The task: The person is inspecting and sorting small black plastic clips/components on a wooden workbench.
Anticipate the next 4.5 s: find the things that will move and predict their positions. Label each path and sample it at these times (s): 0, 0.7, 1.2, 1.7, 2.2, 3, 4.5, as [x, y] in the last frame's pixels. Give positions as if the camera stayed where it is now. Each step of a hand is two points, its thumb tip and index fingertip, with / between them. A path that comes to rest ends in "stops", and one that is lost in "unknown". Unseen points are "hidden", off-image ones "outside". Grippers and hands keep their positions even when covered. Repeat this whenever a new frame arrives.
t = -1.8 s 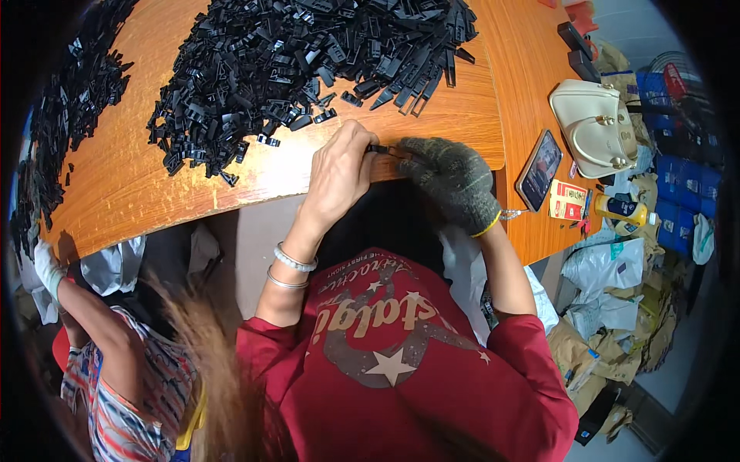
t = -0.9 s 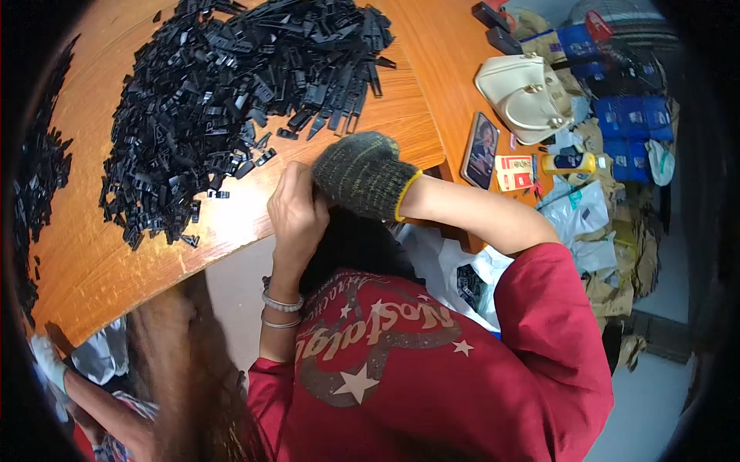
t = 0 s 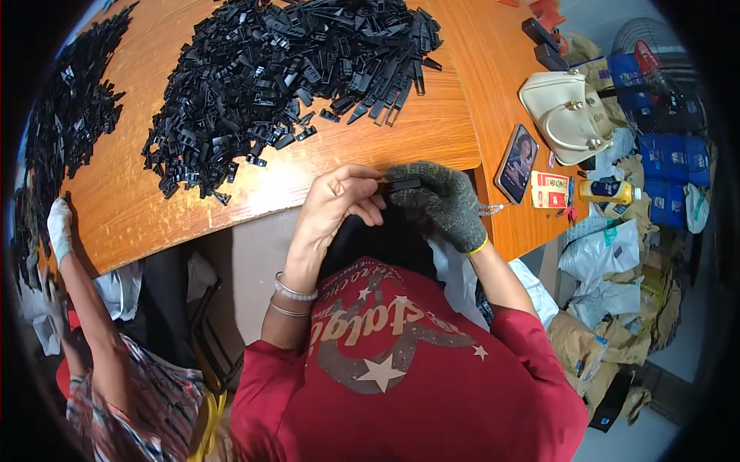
long black plastic clip: [358, 112] [358, 112] [358, 112] [374, 137] [377, 155] hidden [421, 197]
small black plastic insert: [305, 133] [305, 133] [305, 133] [305, 133] [342, 155] hidden hidden
left hand: [364, 179]/[377, 175] [403, 195]/[394, 187] [340, 111]/[330, 102] [362, 175]/[359, 165] [337, 158]/[335, 149] [340, 171]/[341, 154] [361, 162]/[358, 163]
right hand: [405, 193]/[393, 172] [432, 216]/[422, 197] [507, 267]/[517, 263] [365, 164]/[354, 146] [381, 165]/[377, 150] [349, 181]/[357, 165] [466, 218]/[464, 203]

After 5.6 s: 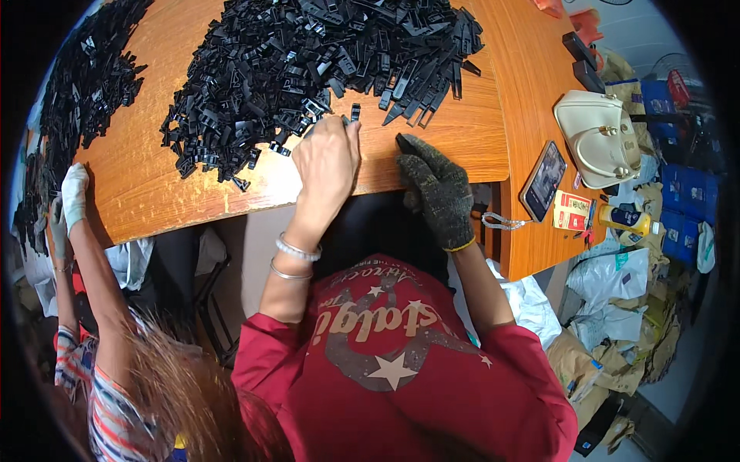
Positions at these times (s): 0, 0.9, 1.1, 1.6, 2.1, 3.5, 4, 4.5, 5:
long black plastic clip: [405, 144] hidden hidden [432, 176] [490, 246] hidden hidden hidden hidden
small black plastic insert: [345, 121] [380, 160] [384, 164] [395, 177] hidden hidden hidden hidden hidden
long black plastic clip: [393, 114] [393, 114] [393, 114] [393, 114] [393, 114] [421, 159] [408, 160] [424, 167] [443, 174]
small black plastic insert: [355, 112] [355, 112] [355, 112] [355, 112] [355, 112] [394, 158] [392, 160] [404, 167] [419, 175]
left hand: [357, 128]/[344, 131] [377, 169]/[378, 155] [379, 168]/[378, 155] [382, 170]/[392, 164] [432, 176]/[419, 162] [386, 161]/[385, 151] [391, 166]/[391, 154] [393, 168]/[392, 154] [406, 171]/[414, 164]
right hand: [407, 162]/[398, 151] [390, 175]/[398, 167] [385, 179]/[392, 167] [438, 187]/[425, 164] [501, 256]/[501, 240] [429, 172]/[431, 152] [419, 169]/[421, 160] [409, 174]/[418, 166] [445, 181]/[435, 160]

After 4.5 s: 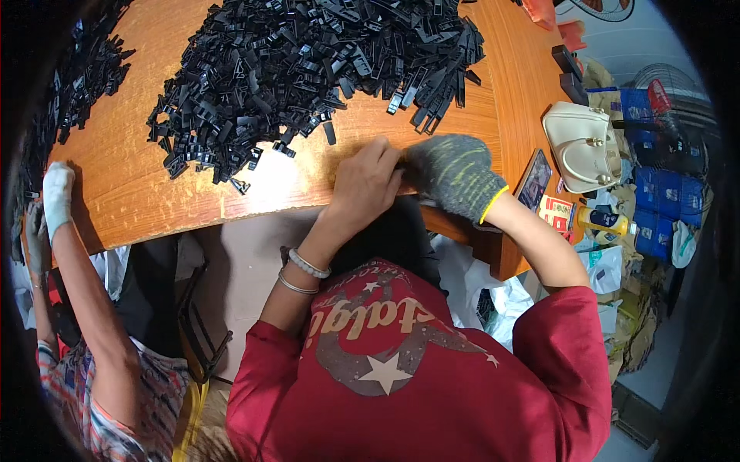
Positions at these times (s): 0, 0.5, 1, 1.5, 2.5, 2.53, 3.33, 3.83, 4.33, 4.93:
long black plastic clip: [429, 173] [449, 181] [445, 191] hidden hidden hidden hidden hidden hidden hidden
small black plastic insert: [412, 172] [428, 180] [426, 189] hidden hidden hidden hidden hidden hidden hidden
long black plastic clip: hidden hidden hidden hidden [406, 145] [406, 145] [397, 149] [403, 158] [420, 172] [413, 177]
left hand: [395, 173]/[396, 159] [415, 178]/[420, 170] [421, 190]/[423, 183] [384, 82]/[399, 64] [389, 132]/[397, 114] [388, 134]/[396, 116] [402, 155]/[386, 158] [396, 175]/[388, 183] [400, 154]/[389, 150] [387, 177]/[392, 168]
right hand: [411, 179]/[419, 171] [450, 187]/[441, 167] [451, 199]/[438, 174] [516, 305]/[524, 297] [418, 186]/[415, 172] [418, 186]/[415, 173] [416, 193]/[415, 180] [405, 197]/[408, 166] [426, 185]/[432, 165] [427, 191]/[425, 172]

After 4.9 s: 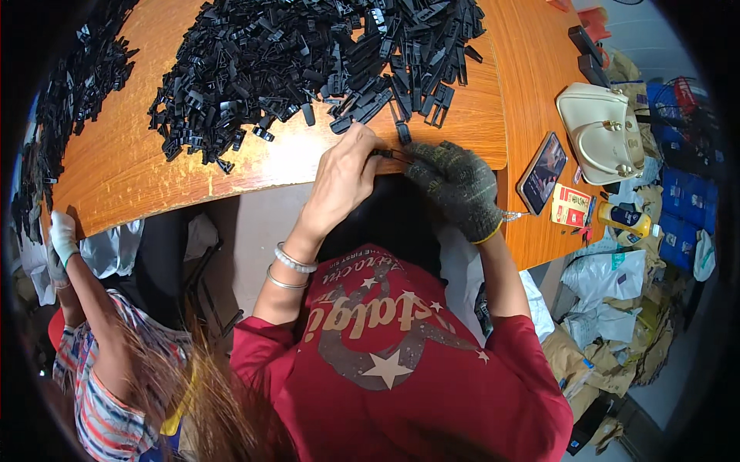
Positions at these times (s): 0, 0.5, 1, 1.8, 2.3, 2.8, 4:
long black plastic clip: [401, 156] [404, 155] [413, 162] [428, 177] [439, 184] hidden hidden
small black plastic insert: [383, 152] [390, 155] [389, 163] [388, 178] hidden hidden hidden
long black plastic clip: [401, 127] [401, 127] [401, 127] [401, 127] [401, 127] [389, 121] [414, 140]
left hand: [375, 157]/[378, 147] [383, 159]/[385, 146] [384, 162]/[387, 147] [388, 159]/[405, 158] [421, 174]/[426, 170] [398, 135]/[377, 134] [309, 129]/[299, 139]
right hand: [416, 171]/[416, 152] [414, 169]/[417, 151] [395, 165]/[408, 161] [442, 183]/[433, 159] [445, 198]/[437, 173] [515, 251]/[508, 233] [410, 152]/[399, 147]

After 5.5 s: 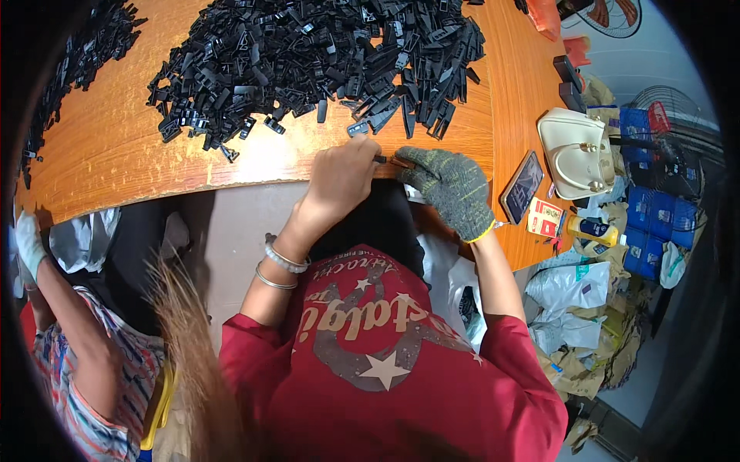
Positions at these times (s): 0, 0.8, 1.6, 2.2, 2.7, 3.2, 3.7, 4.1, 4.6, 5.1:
long black plastic clip: [400, 162] hidden [428, 191] hidden hidden hidden hidden hidden hidden hidden
small black plastic insert: [379, 159] hidden [413, 190] hidden hidden hidden hidden hidden hidden hidden
long black plastic clip: [361, 127] [361, 127] [361, 127] [362, 125] [391, 141] [417, 157] [410, 158] [404, 161] [395, 158] [389, 157]
small black plastic insert: hidden hidden hidden hidden hidden hidden [362, 146] [376, 156] stops
left hand: [374, 164]/[374, 152] [382, 174]/[378, 164] [410, 189]/[408, 181] [363, 133]/[345, 125] [388, 165]/[386, 164] [352, 113]/[350, 107] [358, 153]/[359, 142] [368, 158]/[379, 141] [371, 157]/[383, 135] [371, 161]/[384, 137]
right hand: [409, 176]/[407, 155] [391, 175]/[401, 166] [434, 200]/[424, 183] [499, 285]/[501, 278] [408, 171]/[398, 155] [415, 176]/[406, 162] [405, 184]/[403, 165] [401, 176]/[408, 160] [400, 169]/[404, 156] [395, 165]/[399, 154]

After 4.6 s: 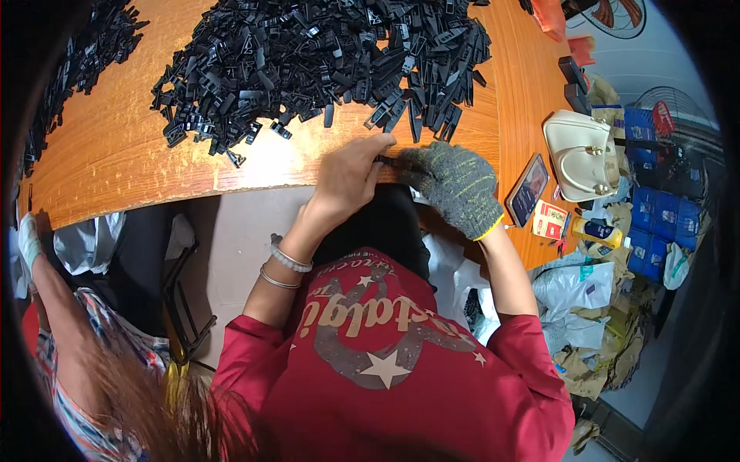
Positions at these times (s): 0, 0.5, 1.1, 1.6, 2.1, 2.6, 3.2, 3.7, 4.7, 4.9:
long black plastic clip: [400, 163] [395, 162] [395, 161] [429, 188] hidden hidden hidden hidden hidden hidden
small black plastic insert: [382, 159] [383, 160] [377, 159] [412, 187] hidden hidden hidden hidden hidden hidden
long black plastic clip: [378, 115] [378, 115] [378, 115] [378, 115] [378, 115] [355, 124] [380, 142] [401, 156] hidden hidden
small black plastic insert: hidden hidden hidden hidden hidden [375, 134] [344, 141] [365, 150] hidden hidden
left hand: [376, 161]/[388, 139] [376, 164]/[389, 141] [377, 163]/[376, 144] [404, 180]/[408, 173] [385, 135]/[380, 129] [360, 134]/[358, 129] [375, 171]/[380, 162] [363, 162]/[365, 150] [372, 161]/[372, 154] [368, 156]/[369, 150]
right hand: [406, 173]/[409, 159] [401, 169]/[404, 157] [402, 173]/[406, 156] [434, 197]/[424, 177] [500, 297]/[509, 293] [417, 214]/[416, 203] [392, 177]/[378, 142] [405, 173]/[409, 154] [376, 173]/[389, 162] [377, 167]/[388, 155]

